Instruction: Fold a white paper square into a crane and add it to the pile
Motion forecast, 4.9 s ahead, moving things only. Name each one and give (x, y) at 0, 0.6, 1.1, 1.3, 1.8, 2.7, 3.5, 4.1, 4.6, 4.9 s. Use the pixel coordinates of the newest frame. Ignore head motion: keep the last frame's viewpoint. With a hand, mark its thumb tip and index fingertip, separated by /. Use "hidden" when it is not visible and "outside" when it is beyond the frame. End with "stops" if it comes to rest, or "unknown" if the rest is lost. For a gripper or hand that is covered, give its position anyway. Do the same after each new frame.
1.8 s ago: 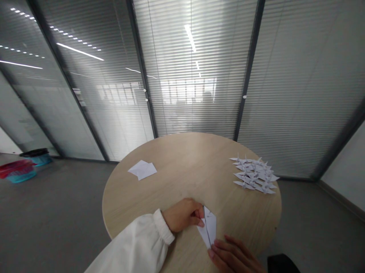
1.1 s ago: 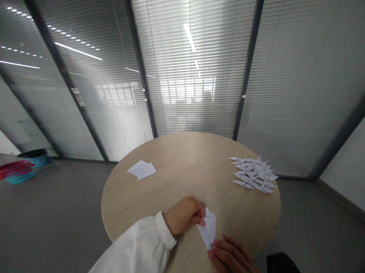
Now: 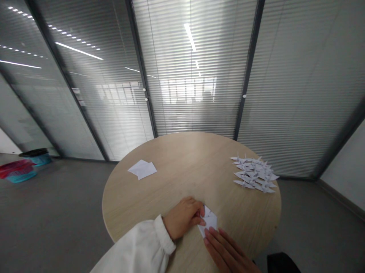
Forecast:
left hand: (207, 225)/(203, 219) (207, 226)/(203, 219) (207, 227)/(203, 218) (207, 227)/(203, 218) (206, 224)/(198, 208) (195, 249)/(208, 236) (199, 262)/(212, 242) (199, 265)/(211, 245) (202, 269)/(212, 246) outside/(217, 258)
right hand: (217, 267)/(207, 245) (216, 270)/(207, 243) (216, 271)/(207, 244) (214, 272)/(207, 244) outside/(207, 245) outside/(207, 245) outside/(208, 253) outside/(213, 261) outside/(215, 266) (223, 270)/(214, 261)

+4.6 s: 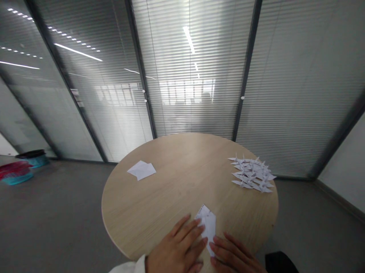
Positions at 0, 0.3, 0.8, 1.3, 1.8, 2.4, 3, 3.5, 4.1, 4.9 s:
white folded origami paper: (208, 226) (206, 226) (207, 226) (207, 225) (208, 226) (208, 226) (207, 228) (204, 232) (205, 235) (205, 237)
left hand: (201, 266)/(211, 244) outside/(215, 255) (205, 264)/(212, 256) (205, 272)/(214, 256) outside/(210, 240) outside/(208, 240) (194, 231)/(200, 226) (199, 235)/(202, 220) (205, 246)/(207, 212) (209, 266)/(207, 216)
right hand: outside/(213, 263) (222, 267)/(213, 258) (222, 266)/(214, 255) (219, 265)/(213, 249) (222, 268)/(213, 261) outside/(215, 263) (222, 252)/(213, 235) (217, 233)/(210, 217) (217, 233)/(209, 222) (220, 234)/(217, 239)

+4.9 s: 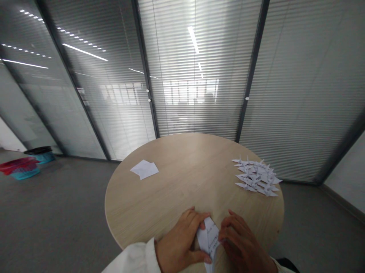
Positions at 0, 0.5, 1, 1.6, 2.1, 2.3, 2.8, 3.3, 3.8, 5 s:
white folded origami paper: (209, 240) (211, 242) (211, 235) (210, 236) (210, 233) (209, 232) (209, 232) (209, 239) (209, 243) (204, 218)
left hand: (212, 270)/(211, 219) (212, 269)/(211, 241) (203, 245)/(202, 249) (207, 243)/(208, 229) (208, 241)/(206, 232) (209, 245)/(205, 239) (207, 243)/(208, 222) (203, 243)/(205, 213) (200, 235)/(208, 210) (204, 209)/(204, 206)
right hand: (224, 238)/(221, 243) (224, 237)/(220, 241) (230, 229)/(220, 230) (225, 238)/(219, 237) (223, 246)/(213, 235) (222, 245)/(214, 237) (220, 246)/(212, 242) (214, 250)/(212, 218) (217, 234)/(213, 223) (211, 215)/(208, 215)

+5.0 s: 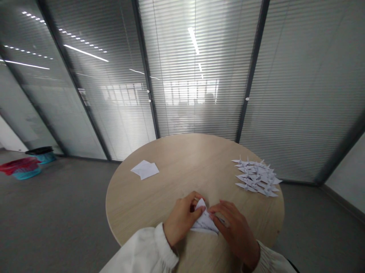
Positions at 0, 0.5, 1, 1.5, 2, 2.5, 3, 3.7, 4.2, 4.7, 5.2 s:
white folded origami paper: (204, 218) (207, 214) (208, 216) (209, 218) (207, 205) (208, 204) (210, 201) (212, 217) (210, 218) (210, 219) (209, 222)
left hand: (204, 209)/(205, 206) (203, 200)/(209, 207) (207, 205)/(207, 207) (207, 207)/(209, 206) (200, 196)/(201, 194) (198, 195)/(199, 191) (202, 196)/(200, 195) (209, 206)/(213, 214) (210, 209)/(210, 218) (209, 206)/(208, 217) (208, 206)/(210, 210)
right hand: (211, 215)/(209, 216) (214, 208)/(211, 208) (214, 209)/(210, 209) (215, 209)/(210, 207) (219, 203)/(220, 191) (216, 206)/(218, 194) (222, 202)/(219, 195) (218, 205)/(217, 202) (216, 209)/(212, 204) (216, 211)/(212, 209) (214, 213)/(207, 214)

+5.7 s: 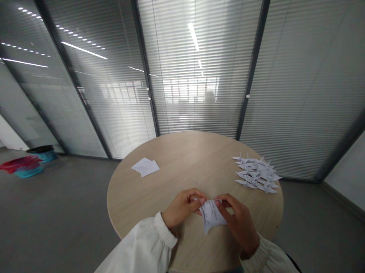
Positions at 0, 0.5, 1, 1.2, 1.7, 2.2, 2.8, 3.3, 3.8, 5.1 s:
white folded origami paper: (212, 215) (214, 218) (207, 204) (210, 202) (212, 198) (213, 194) (209, 194) (216, 211) (212, 198) (208, 187)
left hand: (208, 201)/(207, 202) (212, 212)/(211, 208) (203, 193)/(202, 195) (200, 192)/(198, 191) (200, 190)/(201, 192) (200, 189)/(200, 191) (205, 198)/(197, 196) (210, 212)/(209, 193) (206, 201)/(200, 182) (196, 183)/(197, 180)
right hand: (217, 202)/(215, 203) (216, 203)/(214, 202) (216, 202)/(214, 202) (221, 200)/(218, 198) (225, 199)/(219, 194) (225, 200)/(220, 195) (219, 204)/(221, 200) (218, 205)/(218, 193) (215, 208)/(216, 192) (223, 200)/(224, 188)

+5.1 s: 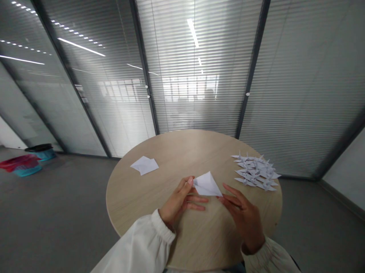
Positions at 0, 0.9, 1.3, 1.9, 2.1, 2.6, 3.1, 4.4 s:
white folded origami paper: (207, 185) (208, 196) (210, 196) (211, 195) (209, 193) (210, 189) (209, 192) (208, 185)
left hand: (194, 180)/(196, 178) (203, 197)/(200, 183) (201, 192)/(199, 196) (203, 198)/(209, 193) (202, 195)/(205, 193) (205, 199)/(204, 195) (208, 200)/(198, 195) (195, 182)/(189, 175)
right hand: (221, 197)/(222, 186) (218, 197)/(219, 197) (222, 194)/(221, 195) (225, 193)/(220, 185) (226, 197)/(216, 189) (219, 200)/(218, 201) (217, 200)/(221, 199) (220, 197)/(224, 193)

